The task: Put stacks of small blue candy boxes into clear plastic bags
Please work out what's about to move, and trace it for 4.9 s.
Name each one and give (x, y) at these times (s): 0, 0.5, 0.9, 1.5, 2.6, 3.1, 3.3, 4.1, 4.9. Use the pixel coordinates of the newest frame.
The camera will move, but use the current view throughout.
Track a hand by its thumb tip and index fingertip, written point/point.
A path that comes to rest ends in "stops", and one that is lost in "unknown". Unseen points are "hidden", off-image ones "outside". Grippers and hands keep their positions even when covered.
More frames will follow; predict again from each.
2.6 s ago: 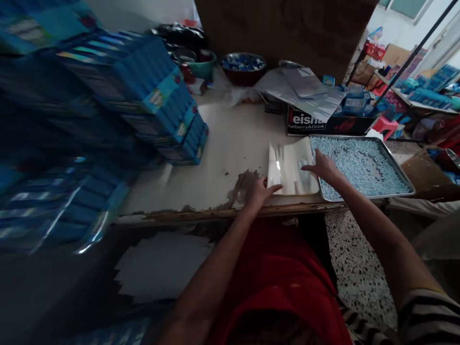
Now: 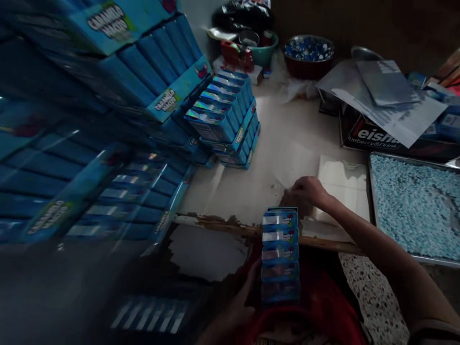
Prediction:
tray of blue candy boxes: (280, 254) (278, 245) (278, 245) (278, 245) (284, 244) (288, 239) (284, 241) (285, 259) (293, 213)
clear plastic bag: (302, 177) (284, 172) (284, 177) (282, 174) (287, 168) (287, 179) (285, 184) (288, 245) (293, 213)
left hand: (247, 308)/(267, 259) (270, 192)/(271, 185) (265, 201)/(265, 206) (256, 210)/(254, 218) (260, 217)/(257, 229) (271, 214)/(269, 217) (268, 223)/(262, 219) (281, 302)/(269, 267) (280, 255)/(278, 243)
right hand: (295, 192)/(292, 192) (282, 192)/(283, 194) (303, 208)/(301, 210) (298, 210)/(299, 217) (306, 230)/(301, 228) (308, 209)/(302, 211) (309, 225)/(306, 231) (314, 318)/(311, 273) (305, 256)/(301, 236)

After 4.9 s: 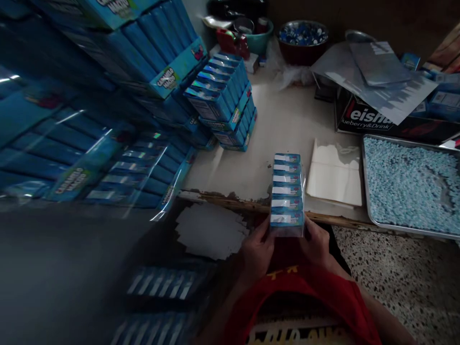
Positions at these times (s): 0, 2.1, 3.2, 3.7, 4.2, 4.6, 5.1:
tray of blue candy boxes: (287, 192) (103, 156) stops
tray of blue candy boxes: (219, 91) (219, 91) (249, 125) (274, 206) (274, 223) (272, 217) (272, 217)
clear plastic bag: (287, 192) (103, 156) stops
clear plastic bag: hidden hidden (346, 168) (343, 80) (286, 151) (276, 155) (277, 156)
left hand: (275, 228)/(273, 218) (233, 172)/(202, 159) (256, 161)/(196, 112) (282, 239)/(239, 212) (261, 269)/(269, 230) (260, 176)/(263, 173) (256, 181)/(257, 186)
right hand: (298, 229)/(295, 211) (334, 199)/(326, 184) (360, 173)/(372, 184) (330, 115)/(322, 120) (280, 174)/(281, 177) (274, 178)/(275, 181) (297, 185)/(297, 190)

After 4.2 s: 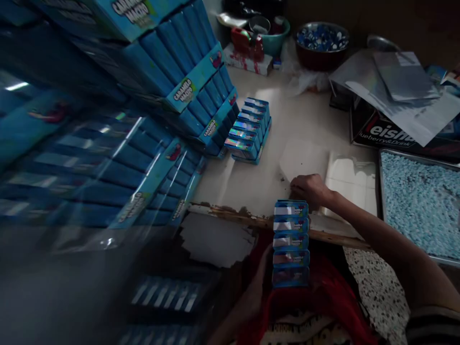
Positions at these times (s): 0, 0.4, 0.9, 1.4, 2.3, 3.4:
tray of blue candy boxes: (290, 243) (290, 240) (290, 240) (292, 234) (295, 234) (297, 221)
clear plastic bag: (302, 163) (293, 169) (294, 171) (296, 161) (298, 167) (296, 217)
left hand: (278, 297)/(283, 248) (276, 191)/(278, 187) (273, 197)/(273, 202) (274, 196)/(278, 200) (279, 201)/(279, 205) (292, 270)/(289, 250)
right hand: (294, 187)/(294, 189) (288, 191)/(289, 194) (312, 201)/(312, 207) (316, 198)/(312, 203) (319, 213)/(313, 212) (308, 277)/(314, 243)

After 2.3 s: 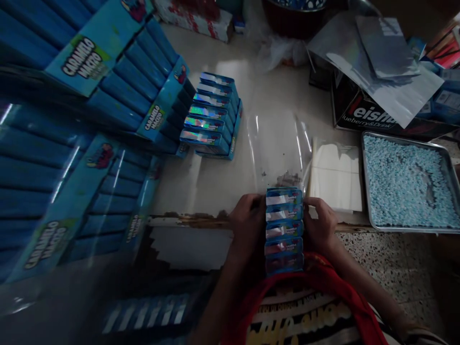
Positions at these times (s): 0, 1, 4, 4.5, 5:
tray of blue candy boxes: (284, 230) (284, 214) outside stops
tray of blue candy boxes: (212, 115) (212, 115) (255, 182) hidden hidden
clear plastic bag: (280, 158) (281, 209) outside stops
clear plastic bag: hidden hidden (341, 185) (335, 105) (283, 149)
left hand: (262, 199)/(263, 202) (284, 265)/(279, 246) (265, 205)/(196, 179) unknown
right hand: (307, 206)/(301, 207) (300, 268)/(303, 236) (346, 209)/(360, 206) (319, 133)/(335, 137) (272, 178)/(275, 175)

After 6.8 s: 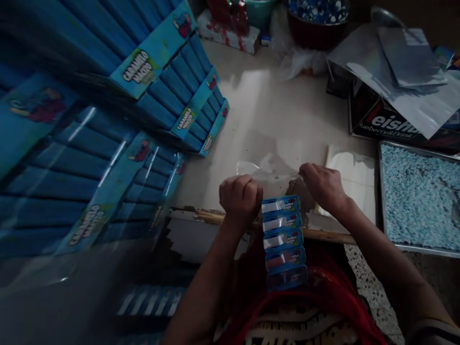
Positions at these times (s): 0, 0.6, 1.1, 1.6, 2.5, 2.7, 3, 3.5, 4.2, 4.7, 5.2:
tray of blue candy boxes: (284, 241) (284, 241) (284, 241) (282, 240) (290, 233) (289, 233) (296, 243) (300, 241) (293, 234) stops
clear plastic bag: (270, 165) (278, 157) (274, 167) (281, 159) (285, 159) (280, 165) (291, 172) (297, 174) (285, 171) (287, 171) (295, 227)
left hand: (257, 184)/(259, 187) (266, 177)/(263, 184) (262, 196)/(261, 203) (257, 199)/(260, 200) (265, 199)/(262, 201) (267, 209)/(269, 212) (276, 224)/(276, 223) (278, 221)/(277, 217) (276, 221)/(271, 214) (276, 222)/(275, 229) (278, 278)/(275, 281)
right hand: (302, 176)/(301, 177) (278, 179)/(272, 175) (298, 194)/(296, 197) (304, 196)/(299, 202) (306, 202)/(300, 200) (307, 204)/(301, 203) (323, 217)/(313, 219) (325, 219)/(319, 219) (317, 219)/(315, 215) (312, 216)/(312, 219) (328, 277)/(333, 284)

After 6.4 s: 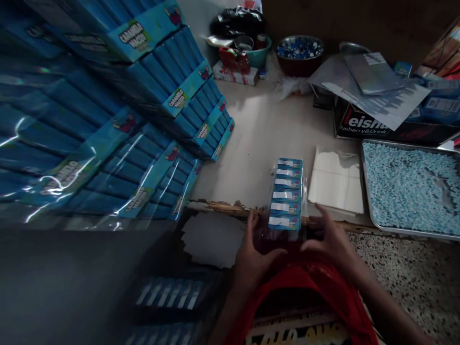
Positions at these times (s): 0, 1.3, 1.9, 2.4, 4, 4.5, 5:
tray of blue candy boxes: (286, 195) (285, 188) (232, 184) outside outside stops
clear plastic bag: (286, 195) (285, 188) (232, 184) outside outside stops
tall stack of blue candy box trays: (165, 81) (165, 81) (165, 81) (165, 81) (220, 61) (275, 56) (281, 51)
left hand: (279, 240)/(252, 210) (297, 212)/(259, 207) (228, 230)/(108, 220) unknown
right hand: (299, 235)/(312, 201) (289, 145)/(296, 154) (244, 149)/(246, 148) outside (260, 86)/(255, 106) (293, 78)/(289, 92) unknown

